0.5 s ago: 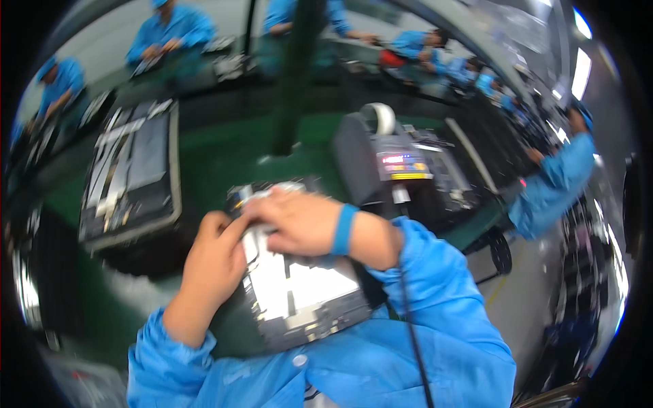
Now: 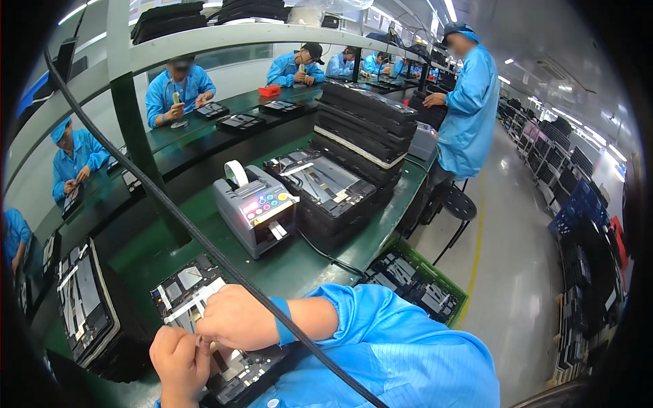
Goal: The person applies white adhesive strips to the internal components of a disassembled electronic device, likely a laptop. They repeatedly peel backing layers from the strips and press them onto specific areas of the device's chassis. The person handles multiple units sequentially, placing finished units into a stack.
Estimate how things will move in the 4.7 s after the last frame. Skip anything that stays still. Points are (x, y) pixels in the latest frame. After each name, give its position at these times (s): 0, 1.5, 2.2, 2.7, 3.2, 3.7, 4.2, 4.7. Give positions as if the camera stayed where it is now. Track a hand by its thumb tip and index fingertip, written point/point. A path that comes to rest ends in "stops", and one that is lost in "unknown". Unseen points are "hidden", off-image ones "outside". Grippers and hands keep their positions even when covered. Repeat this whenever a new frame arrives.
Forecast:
open device chassis with silver panel: (217, 326) (217, 326) (217, 326) (217, 326) (217, 326) (215, 329) (79, 294) (77, 296)
short white adhesive strip: hidden (218, 240) (203, 241) (215, 276) (215, 274) (211, 273) hidden hidden
left hand: (207, 342)/(198, 337) (209, 292)/(209, 278) (208, 294)/(204, 281) (203, 290)/(203, 277) (209, 281)/(203, 277) (235, 388)/(178, 347) unknown
right hand: (214, 336)/(218, 331) (227, 261)/(226, 249) (214, 261)/(213, 249) (213, 269)/(218, 267) (217, 270)/(227, 258) (262, 326)/(251, 288) (111, 278)/(105, 254) (99, 279)/(109, 255)

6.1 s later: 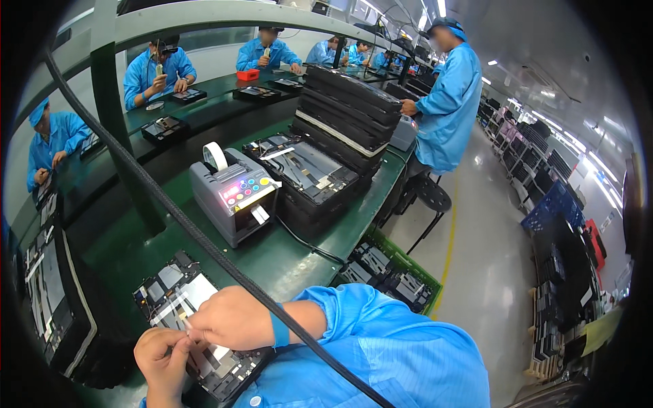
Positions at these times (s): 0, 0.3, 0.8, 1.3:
short white adhesive strip: hidden hidden (185, 263) (136, 285)
short white adhesive strip: hidden hidden (173, 279) (136, 299)
left hand: (191, 341)/(182, 341) (181, 341)/(175, 336) (157, 332)/(142, 317) (163, 329)/(155, 319)
right hand: (198, 336)/(199, 326) (194, 333)/(195, 323) (192, 298)/(184, 281) (157, 296)/(140, 287)

